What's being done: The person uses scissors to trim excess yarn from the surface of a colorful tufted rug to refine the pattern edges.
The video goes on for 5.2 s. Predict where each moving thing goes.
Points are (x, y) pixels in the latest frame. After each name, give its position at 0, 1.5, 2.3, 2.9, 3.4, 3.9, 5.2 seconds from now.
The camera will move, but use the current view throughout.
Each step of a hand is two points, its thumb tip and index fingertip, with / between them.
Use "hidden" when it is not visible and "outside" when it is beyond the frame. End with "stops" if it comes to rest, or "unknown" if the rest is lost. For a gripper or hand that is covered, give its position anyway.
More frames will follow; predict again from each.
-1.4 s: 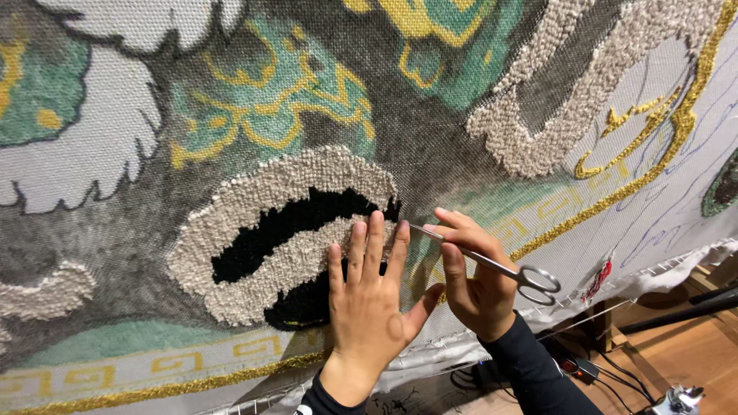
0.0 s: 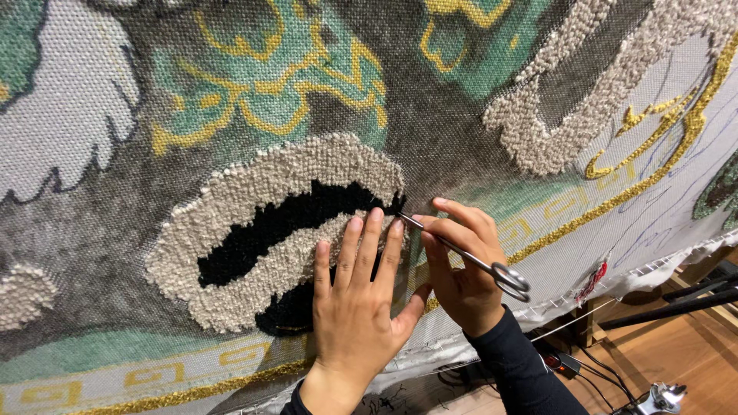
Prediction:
small silver metal scissors: (473, 258) (472, 253) (488, 258) (488, 254) (490, 257) (462, 249) (559, 227)
left hand: (423, 293)/(395, 225) (420, 296)/(394, 223) (414, 295)/(393, 223) (415, 294)/(395, 224) (413, 296)/(393, 223) (413, 296)/(388, 222) (405, 291)/(391, 222)
right hand: (424, 232)/(427, 222) (423, 229)/(428, 221) (436, 234)/(439, 227) (436, 231)/(441, 222) (436, 234)/(441, 222) (416, 226)/(414, 216) (509, 211)/(504, 198)

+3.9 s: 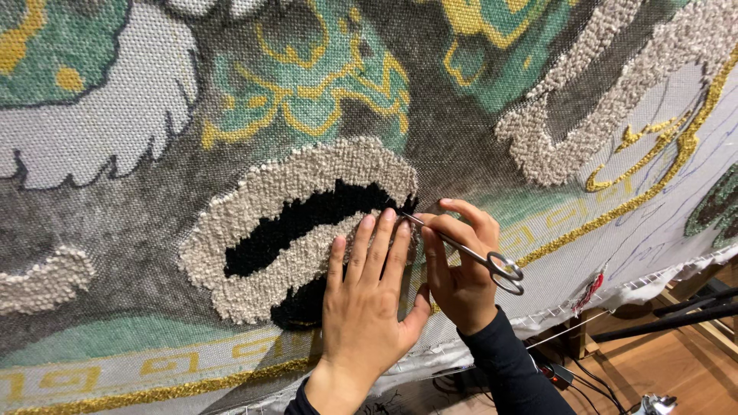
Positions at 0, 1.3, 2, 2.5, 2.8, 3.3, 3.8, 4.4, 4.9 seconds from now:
small silver metal scissors: (470, 252) (562, 234) (509, 239) (439, 260) (436, 259) (420, 253) (436, 253) (431, 246) (432, 246)
left hand: (421, 297)/(402, 225) (415, 292)/(406, 225) (371, 234)/(335, 176) (365, 229)/(339, 172) (361, 227)/(339, 172) (357, 228)/(344, 177) (354, 227)/(339, 176) stops
right hand: (427, 230)/(427, 220) (517, 218)/(512, 207) (455, 236)/(459, 215) (393, 244)/(395, 226) (389, 242)/(392, 223) (377, 232)/(374, 216) (387, 234)/(387, 218) (381, 227)/(381, 212) (382, 227)/(381, 214)

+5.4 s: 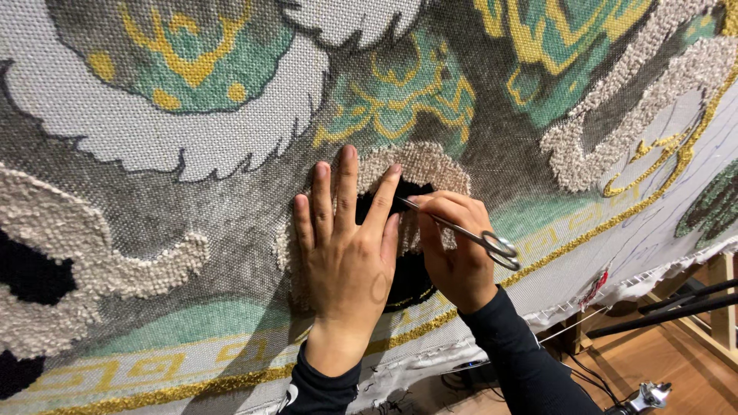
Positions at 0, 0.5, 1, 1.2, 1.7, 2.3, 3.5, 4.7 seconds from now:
small silver metal scissors: (465, 232) (462, 229) (474, 230) (472, 234) (478, 231) (481, 241) (465, 230) (476, 226)
right hand: (423, 215)/(423, 205) (420, 213)/(420, 201) (430, 214)/(430, 202) (430, 216)/(427, 204) (434, 209)/(437, 202) (436, 214)/(439, 208) (425, 202)/(426, 195) (432, 204)/(436, 196)

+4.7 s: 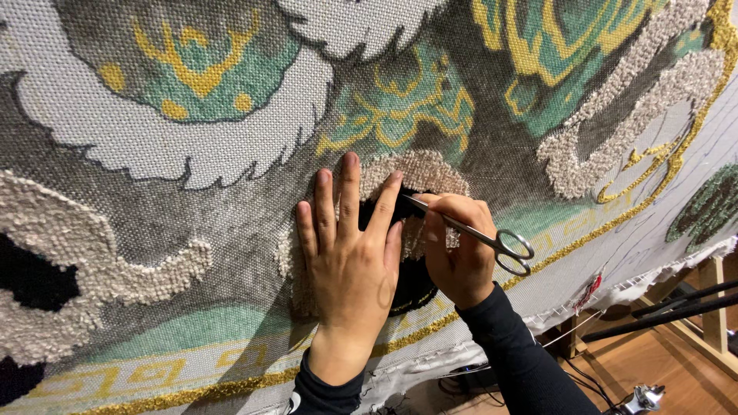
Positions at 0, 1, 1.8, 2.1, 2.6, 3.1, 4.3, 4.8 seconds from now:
small silver metal scissors: (473, 232) (464, 227) (483, 241) (465, 234) (482, 242) (471, 240) (464, 255) (461, 251)
left hand: (401, 224)/(397, 177) (399, 223)/(397, 176) (401, 223)/(397, 176) (401, 222)/(397, 175) (402, 224)/(395, 179) (414, 235)/(382, 176) (398, 230)/(389, 180) (397, 230)/(390, 182)
right hand: (430, 211)/(433, 203) (422, 209)/(425, 201) (434, 217)/(437, 209) (425, 209)/(425, 203) (437, 216)/(439, 210) (430, 214)/(430, 205) (421, 234)/(420, 223) (419, 227)/(420, 220)

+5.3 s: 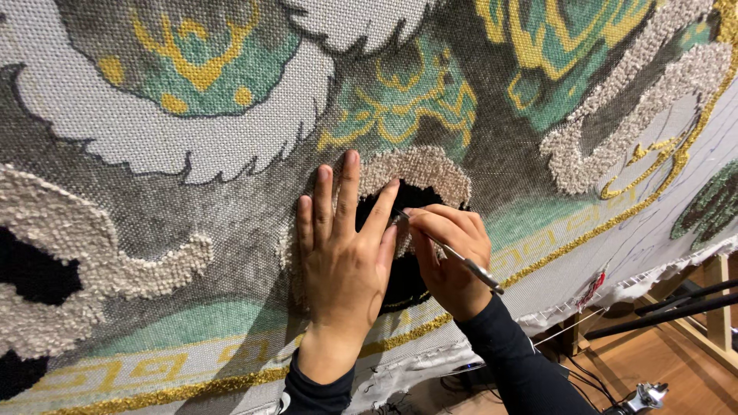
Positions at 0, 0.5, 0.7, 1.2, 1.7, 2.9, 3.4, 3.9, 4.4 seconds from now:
small silver metal scissors: (455, 255) (465, 250) (460, 246) (465, 249) (470, 250) (473, 253) (466, 253) (466, 250) (471, 247)
right hand: (414, 222)/(414, 217) (422, 227)/(424, 219) (419, 222)/(420, 215) (422, 225)/(425, 219) stops

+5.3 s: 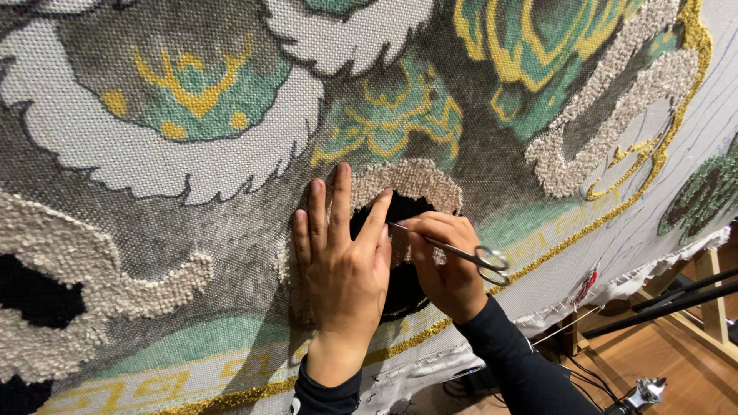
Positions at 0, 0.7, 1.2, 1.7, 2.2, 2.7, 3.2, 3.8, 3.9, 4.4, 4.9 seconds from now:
small silver metal scissors: (454, 250) (539, 238) (554, 219) (535, 230) (484, 257) (470, 252) (509, 266) (410, 284) (402, 282) (394, 274) (406, 275)
left hand: (386, 230)/(388, 194) (398, 241)/(386, 202) (415, 295)/(398, 235) (424, 294)/(423, 239) (427, 288)/(409, 232) (420, 291)/(412, 231) (377, 327)/(363, 272) (341, 321)/(320, 267) (347, 318)/(325, 262) (349, 321)/(323, 258) (351, 313)/(325, 254)
right hand: (413, 233)/(410, 223) (497, 227)/(489, 220) (527, 209)/(531, 198) (498, 230)/(499, 214) (447, 245)/(447, 231) (435, 237)/(436, 226) (466, 249)/(470, 239) (375, 269)/(376, 262) (367, 271)/(368, 261) (357, 259)/(357, 249) (368, 260)/(369, 253)

